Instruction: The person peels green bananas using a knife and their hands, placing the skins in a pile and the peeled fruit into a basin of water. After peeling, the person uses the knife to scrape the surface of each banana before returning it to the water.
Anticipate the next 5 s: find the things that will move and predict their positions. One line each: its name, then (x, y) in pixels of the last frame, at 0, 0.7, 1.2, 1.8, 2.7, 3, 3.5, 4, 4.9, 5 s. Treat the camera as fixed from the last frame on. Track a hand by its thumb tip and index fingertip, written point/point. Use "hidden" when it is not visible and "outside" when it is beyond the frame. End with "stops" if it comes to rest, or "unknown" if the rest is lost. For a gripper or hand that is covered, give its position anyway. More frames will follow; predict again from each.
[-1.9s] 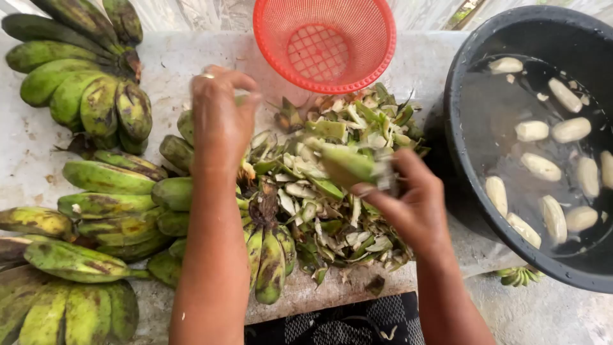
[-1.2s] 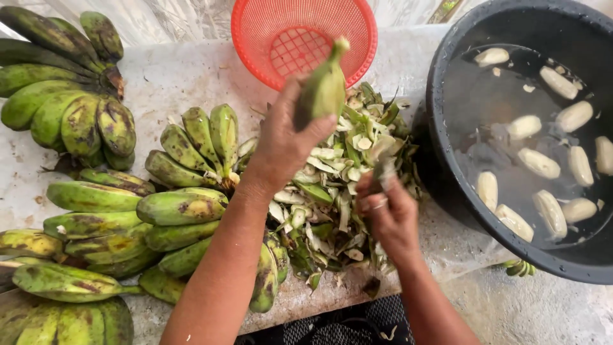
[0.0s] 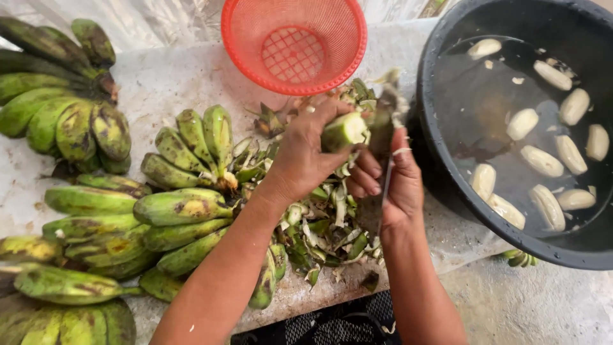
green banana: (343, 132) (308, 105) (321, 108) (333, 112) (302, 118) (312, 113) (327, 118) (315, 119) (315, 113) (313, 111)
kitchen knife: (385, 139) (362, 147) (362, 157) (340, 136) (389, 176) (395, 180) (334, 163) (327, 160) (327, 140) (331, 144)
left hand: (357, 149)/(353, 114) (291, 94)/(307, 90) (305, 102)/(321, 95) (319, 105)/(331, 94) (304, 103)/(318, 105) (305, 103)/(317, 83) (306, 99)/(332, 88) (291, 99)/(321, 91) (280, 104)/(318, 89) (286, 102)/(316, 92)
right hand: (407, 132)/(369, 126) (363, 149)/(418, 104) (364, 157)/(388, 105) (336, 158)/(365, 104) (405, 154)/(385, 120) (403, 157)/(378, 128) (332, 184)/(350, 117) (326, 177)/(333, 128) (332, 152)/(323, 106) (327, 144)/(322, 105)

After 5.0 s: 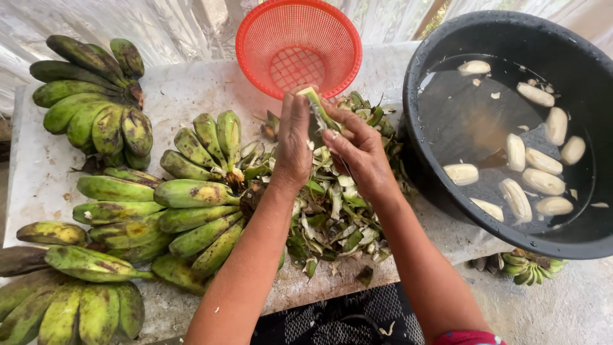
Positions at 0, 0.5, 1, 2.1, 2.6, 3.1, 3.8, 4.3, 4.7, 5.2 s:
green banana: (314, 110) (312, 114) (301, 111) (317, 112) (315, 111) (298, 111) (303, 118) (299, 118) (300, 118) (282, 117)
kitchen knife: (329, 139) (338, 155) (328, 142) (324, 127) (343, 147) (344, 150) (318, 141) (306, 145) (322, 160) (337, 160)
left hand: (291, 101)/(318, 95) (280, 100)/(311, 93) (273, 89)/(302, 85) (296, 99)/(318, 87) (300, 102)/(319, 87) (269, 90)/(297, 85) (276, 97)/(295, 96) (266, 97)/(294, 94) (272, 96)/(295, 96) (254, 93)/(281, 92)
right hand: (325, 137)/(323, 107) (349, 123)/(337, 130) (332, 159)/(353, 109) (327, 140)/(333, 107) (354, 120)/(337, 116) (339, 151)/(365, 107) (316, 154)/(319, 127) (309, 158)/(315, 120) (319, 140)/(316, 127) (351, 139)/(332, 145)

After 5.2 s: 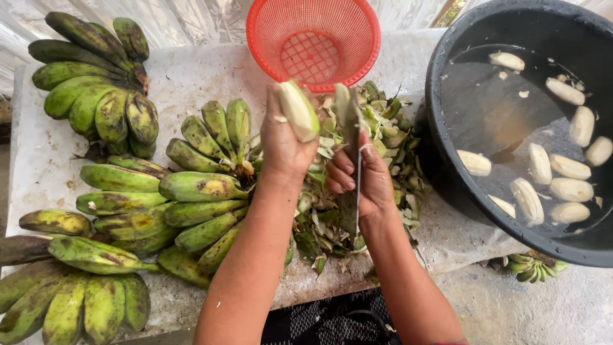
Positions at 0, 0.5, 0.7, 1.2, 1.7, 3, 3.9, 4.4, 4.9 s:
green banana: (298, 110) (304, 113) (315, 113) (315, 110) (322, 118) (328, 127) (313, 112) (311, 109) (315, 112)
kitchen knife: (354, 158) (370, 156) (345, 139) (318, 152) (349, 170) (334, 136) (359, 173) (324, 148) (341, 167)
left hand: (270, 84)/(298, 83) (294, 83)/(301, 85) (295, 84)/(304, 79) (291, 85)/(312, 77) (304, 89)/(324, 84) (321, 101)/(340, 98) (290, 84)/(315, 81) (288, 85)/(312, 78) (291, 83)/(317, 76)
right hand: (371, 136)/(350, 142) (371, 137)/(367, 129) (346, 154)/(356, 117) (315, 169)/(334, 118) (344, 149)/(339, 135) (342, 156)/(346, 104) (360, 150)/(345, 121) (322, 166)/(330, 129) (342, 155)/(336, 126)

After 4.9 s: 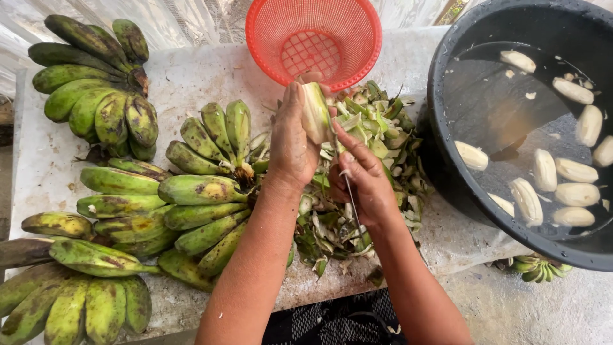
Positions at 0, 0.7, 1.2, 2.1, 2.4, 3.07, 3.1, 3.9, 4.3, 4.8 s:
green banana: (315, 113) (319, 112) (326, 108) (333, 103) (331, 105) (325, 105) (325, 106) (329, 115) (311, 114) (329, 121)
kitchen knife: (342, 168) (338, 167) (338, 152) (353, 155) (357, 158) (346, 164) (345, 164) (360, 158) (394, 146) (356, 133)
left hand: (290, 84)/(316, 76) (295, 91)/(317, 81) (311, 94)/(328, 82) (349, 99)/(343, 82) (324, 93)/(329, 75) (312, 95)/(318, 76) (309, 93)/(316, 75) (305, 91)/(328, 79) (285, 88)/(315, 83) (315, 93)/(336, 84)
right hand: (342, 156)/(336, 127) (337, 148)/(333, 122) (343, 141)/(336, 120) (361, 123)/(344, 108) (360, 130)/(344, 107) (351, 143)/(342, 115) (349, 145)/(341, 114) (374, 130)/(345, 114) (396, 110)/(391, 84) (357, 129)/(358, 97)

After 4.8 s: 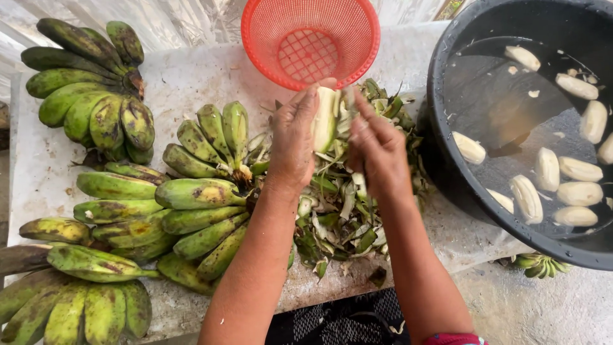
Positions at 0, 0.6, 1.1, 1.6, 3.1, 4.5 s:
green banana: (325, 118) (328, 116) (326, 117) (310, 108) (312, 106) (316, 103)
kitchen knife: (352, 129) (346, 139) (355, 149) (325, 156) (323, 145) (337, 164)
left hand: (310, 90)/(331, 80) (318, 93)/(333, 77) (316, 86)/(337, 79) (286, 83)/(309, 75) (288, 84)/(307, 72) (302, 90)/(314, 72)
right hand: (353, 125)/(355, 93) (346, 132)/(344, 101) (362, 122)/(354, 99) (326, 174)/(341, 115) (323, 164)/(326, 127) (349, 136)/(334, 118)

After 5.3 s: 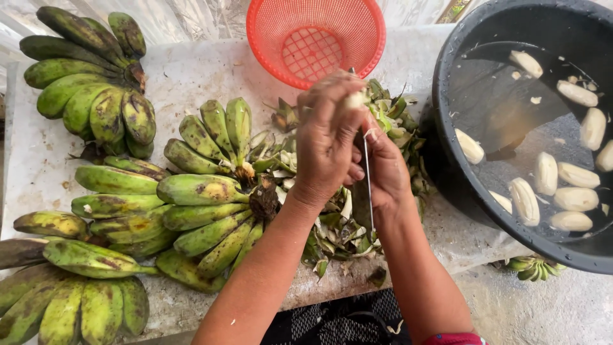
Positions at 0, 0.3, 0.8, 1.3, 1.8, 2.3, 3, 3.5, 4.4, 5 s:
green banana: (351, 103) (336, 105) (303, 102) (313, 102) (323, 109) (332, 106) (333, 107) (338, 114) (281, 99) (315, 98)
kitchen knife: (365, 168) (372, 153) (375, 167) (332, 149) (338, 134) (349, 129) (358, 156) (368, 163) (403, 168) (377, 145)
left hand: (362, 109)/(364, 92) (325, 91)/(339, 76) (273, 86)/(296, 70) (292, 86)/(304, 73) (301, 87)/(315, 75) (319, 91)/(328, 72) (326, 98)/(332, 75) (314, 95)/(326, 79) (256, 90)/(255, 76) (296, 86)/(307, 73)
right hand: (372, 124)/(351, 111) (387, 118)/(367, 128) (393, 152)/(368, 120) (333, 169)/(356, 111) (338, 153)/(340, 125) (351, 151)/(363, 109) (369, 133)/(355, 114) (390, 134)/(370, 144) (430, 142)/(404, 115) (375, 170)/(389, 124)

